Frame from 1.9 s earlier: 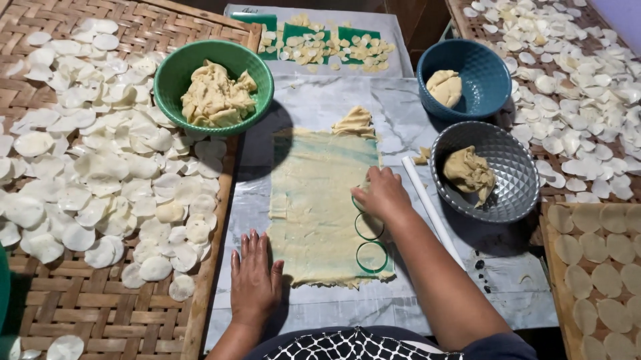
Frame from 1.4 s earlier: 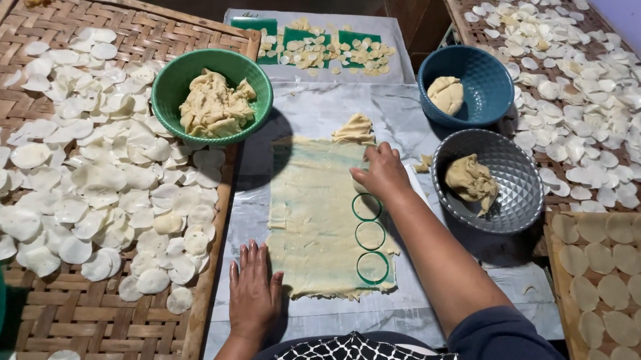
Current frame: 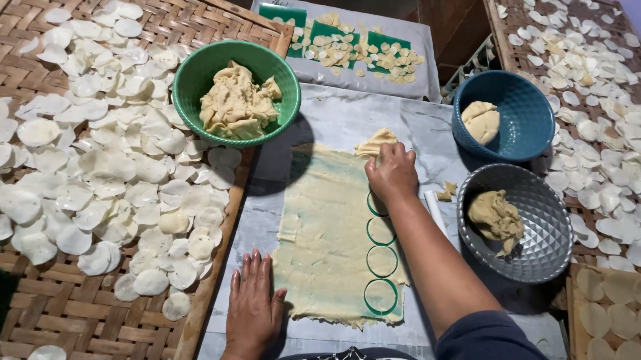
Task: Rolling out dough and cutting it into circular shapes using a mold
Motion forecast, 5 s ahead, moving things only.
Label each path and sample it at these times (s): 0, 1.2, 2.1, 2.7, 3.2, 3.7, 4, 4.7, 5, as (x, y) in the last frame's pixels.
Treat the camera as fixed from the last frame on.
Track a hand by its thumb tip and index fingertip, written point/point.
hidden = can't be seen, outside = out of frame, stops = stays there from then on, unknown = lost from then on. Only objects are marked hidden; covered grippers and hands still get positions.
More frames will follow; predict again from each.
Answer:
clear plastic cup cutter: hidden hidden (347, 190) (345, 233) (348, 227) (349, 271) (346, 273) (308, 299) (304, 301)
left hand: (283, 288)/(264, 256) (286, 287)/(266, 256) (287, 288)/(267, 257) (285, 289)/(265, 258) (290, 291)/(267, 258) (292, 291)/(270, 258) (297, 292)/(270, 259) (289, 284)/(268, 255) (289, 286)/(269, 256)
right hand: (372, 160)/(383, 151) (341, 154)/(349, 149) (337, 188)/(343, 180) (334, 228)/(340, 222) (336, 227)/(344, 221) (335, 266)/(344, 259) (332, 266)/(343, 260) (292, 294)/(305, 289) (290, 293)/(303, 288)

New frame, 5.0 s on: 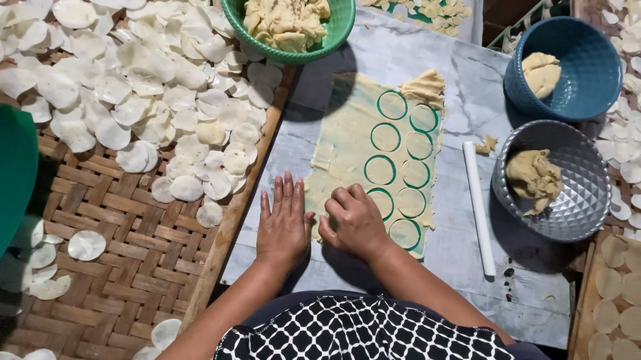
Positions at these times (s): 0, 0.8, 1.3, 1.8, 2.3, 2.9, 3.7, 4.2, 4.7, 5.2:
clear plastic cup cutter: (332, 223) (341, 189) (350, 143) (351, 145) (361, 111) (392, 77) (349, 79) (358, 85) (327, 181) (316, 197)
right hand: (319, 214)/(332, 212) (329, 181)/(341, 178) (338, 134)/(349, 137) (343, 137)/(348, 135) (355, 103)/(358, 100) (401, 50)/(392, 57) (342, 73)/(345, 70) (358, 59)/(360, 63) (310, 178)/(312, 175) (306, 189)/(313, 184)

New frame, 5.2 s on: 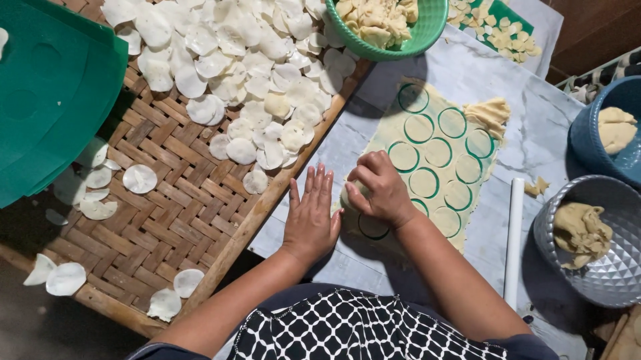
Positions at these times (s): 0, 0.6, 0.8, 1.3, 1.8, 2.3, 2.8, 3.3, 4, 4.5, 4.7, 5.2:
clear plastic cup cutter: (353, 195) (350, 199) (411, 194) (497, 259) (509, 270) stops
dough trimmings: hidden hidden hidden hidden (379, 252) (356, 253) (382, 255) (392, 263) (407, 259) (405, 251) (399, 243) (472, 274)
left hand: (340, 212)/(329, 172) (331, 221)/(328, 174) (346, 218)/(330, 179) (350, 247)/(352, 228) (356, 229)/(354, 224) (348, 235)/(350, 226) (305, 201)/(308, 194) (378, 266)/(391, 249) (397, 246)/(398, 247) (360, 239)/(371, 230) (351, 239)/(356, 232) (346, 238)/(355, 231)
right hand: (345, 184)/(352, 181) (336, 189)/(351, 187) (405, 182)/(402, 181) (501, 250)/(514, 243) (395, 251)/(393, 242) (363, 265)/(361, 258) (392, 257)/(392, 255) (401, 268)/(402, 263) (399, 267)/(413, 252) (416, 248)/(412, 248) (393, 249)/(403, 244) (485, 267)/(472, 261)

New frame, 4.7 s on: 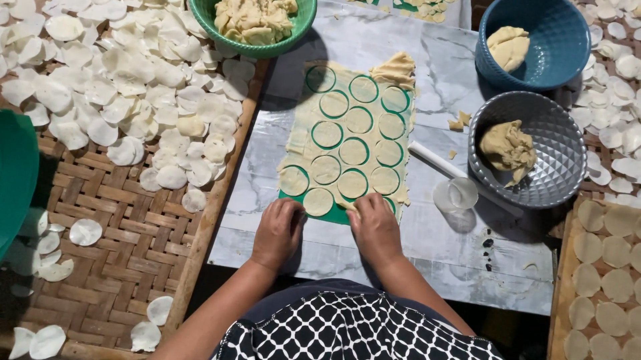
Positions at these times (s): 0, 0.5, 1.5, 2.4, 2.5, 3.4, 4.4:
dough trimmings: (350, 207) (419, 212) (366, 175) (364, 194) (360, 197) (381, 159) (370, 142)
right hand: (346, 214)/(354, 206) (427, 201)/(417, 201) (362, 174)/(366, 163) (351, 205)/(368, 185) (358, 205)/(367, 199) (377, 164)/(379, 157) (368, 153)/(372, 135)

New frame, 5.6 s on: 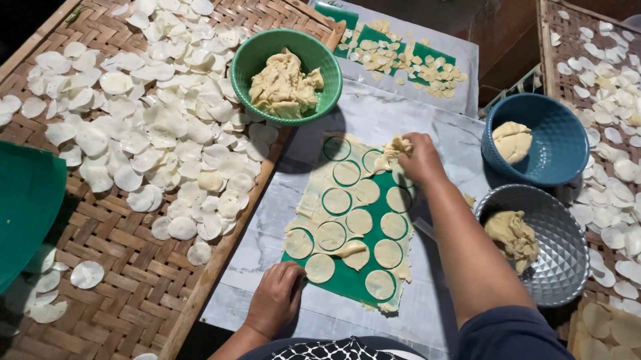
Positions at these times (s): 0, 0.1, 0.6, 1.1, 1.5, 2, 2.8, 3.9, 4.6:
dough trimmings: (397, 149) (389, 153) (389, 153) (401, 146) (415, 144) stops
right hand: (404, 157)/(406, 139) (395, 162)/(395, 141) (394, 153)/(393, 129) (416, 138)/(422, 129) (373, 175)/(369, 167) (381, 140)/(370, 136) (364, 138)/(364, 140) (320, 158)/(319, 154) (304, 216)/(297, 206)

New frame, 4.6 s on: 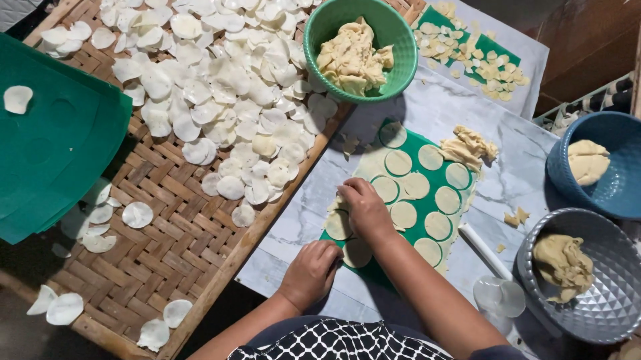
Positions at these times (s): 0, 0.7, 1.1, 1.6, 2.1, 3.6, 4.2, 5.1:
right hand: (345, 201)/(340, 189) (368, 183)/(366, 190) (357, 196)/(361, 195) (369, 178)/(366, 176) (364, 193)/(366, 192) (401, 147)/(402, 138) (473, 147)/(481, 140) (414, 156)/(418, 158)

